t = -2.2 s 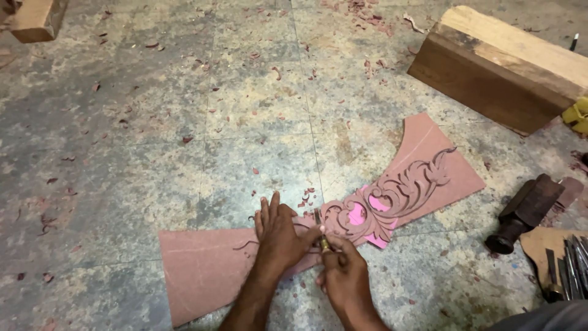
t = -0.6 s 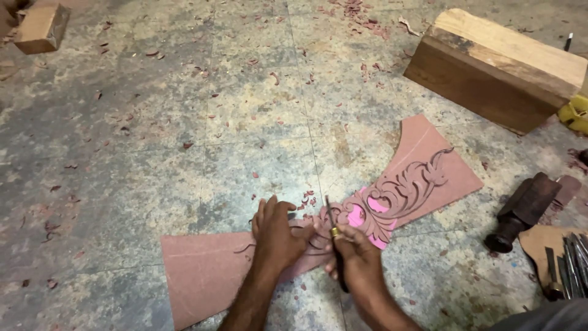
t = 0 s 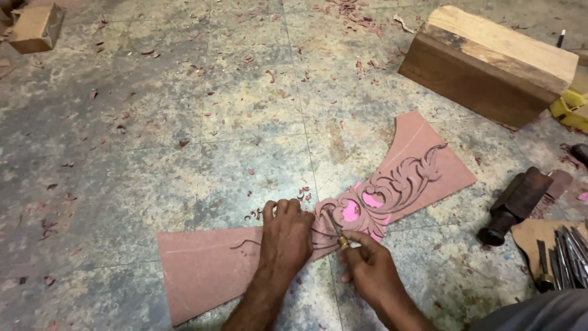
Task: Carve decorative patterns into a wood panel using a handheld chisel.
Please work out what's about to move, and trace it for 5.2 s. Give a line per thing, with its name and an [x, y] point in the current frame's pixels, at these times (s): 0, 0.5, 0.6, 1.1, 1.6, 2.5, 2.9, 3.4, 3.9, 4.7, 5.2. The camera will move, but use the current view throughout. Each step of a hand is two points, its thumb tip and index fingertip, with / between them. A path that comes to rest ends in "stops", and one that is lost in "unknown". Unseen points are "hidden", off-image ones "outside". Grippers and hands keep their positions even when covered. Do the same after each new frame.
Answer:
carving chisel with brass ferrule: [343, 242] [338, 256] [339, 257] [336, 257] [331, 257] [334, 243] [335, 255] [332, 255] [332, 257] [325, 244] [330, 252]
left hand: [304, 225]/[308, 220] [327, 244]/[283, 209] [330, 246]/[281, 210] [328, 243]/[280, 210] [323, 240]/[282, 210] [326, 236]/[287, 211] [326, 240]/[281, 206] [326, 239]/[282, 209] [325, 243]/[280, 209] [320, 229]/[282, 209] [324, 239]/[284, 210]
right hand: [345, 249]/[342, 237] [338, 265]/[335, 250] [341, 266]/[336, 251] [338, 264]/[333, 252] [330, 262]/[327, 249] [333, 251]/[329, 236] [335, 263]/[330, 249] [331, 260]/[329, 248] [330, 263]/[329, 252] [324, 251]/[321, 239] [328, 259]/[327, 247]

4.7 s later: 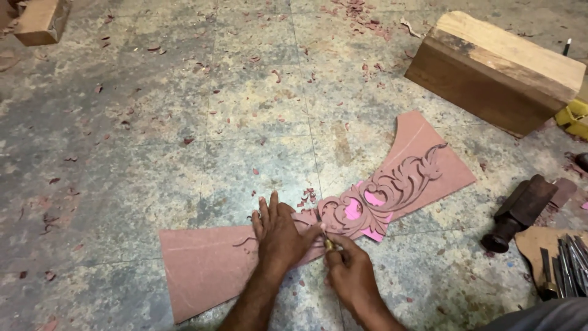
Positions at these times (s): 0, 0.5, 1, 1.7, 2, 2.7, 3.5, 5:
right hand: [328, 252]/[325, 239] [332, 260]/[331, 248] [336, 255]/[332, 244] [336, 257]/[332, 248] [328, 249]/[323, 239] [333, 256]/[331, 246] [329, 250]/[327, 237] [337, 260]/[333, 246]

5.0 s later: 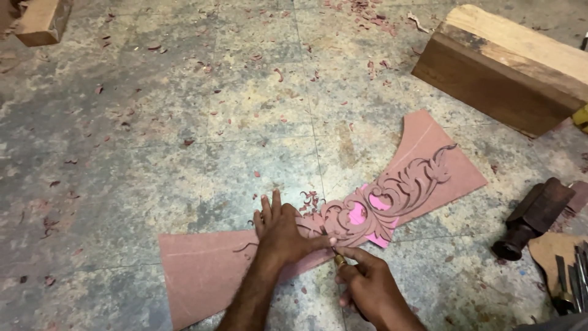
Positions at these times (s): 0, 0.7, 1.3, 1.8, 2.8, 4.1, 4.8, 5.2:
carving chisel with brass ferrule: [339, 260] [333, 254] [328, 250] [325, 247] [346, 247] [330, 244] [332, 255] [347, 237]
left hand: [333, 245]/[291, 216] [328, 237]/[294, 217] [325, 232]/[295, 218] [323, 232]/[296, 218] [321, 216]/[300, 211] [326, 229]/[298, 217] [328, 237]/[296, 218] [319, 226]/[297, 216]
right hand: [341, 267]/[336, 252] [332, 261]/[329, 246] [327, 256]/[325, 241] [326, 255]/[322, 241] [348, 254]/[346, 240] [331, 256]/[327, 240] [332, 262]/[330, 248] [347, 244]/[346, 231]

